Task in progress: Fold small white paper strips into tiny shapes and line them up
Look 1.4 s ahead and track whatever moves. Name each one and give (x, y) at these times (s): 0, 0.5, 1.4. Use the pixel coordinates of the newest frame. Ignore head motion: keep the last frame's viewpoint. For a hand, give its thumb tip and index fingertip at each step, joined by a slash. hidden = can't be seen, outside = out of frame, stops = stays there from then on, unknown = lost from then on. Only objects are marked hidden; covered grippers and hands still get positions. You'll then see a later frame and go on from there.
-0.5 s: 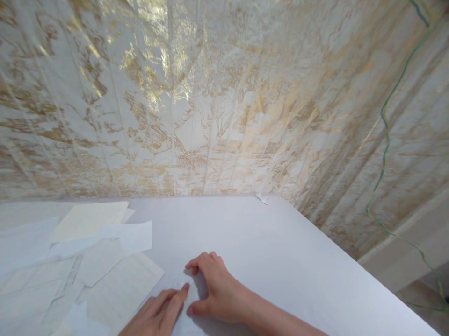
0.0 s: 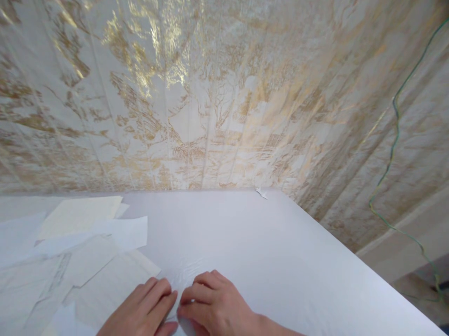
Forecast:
right hand: (186, 317)/(179, 319) (192, 318)/(182, 322) (185, 328)/(178, 324)

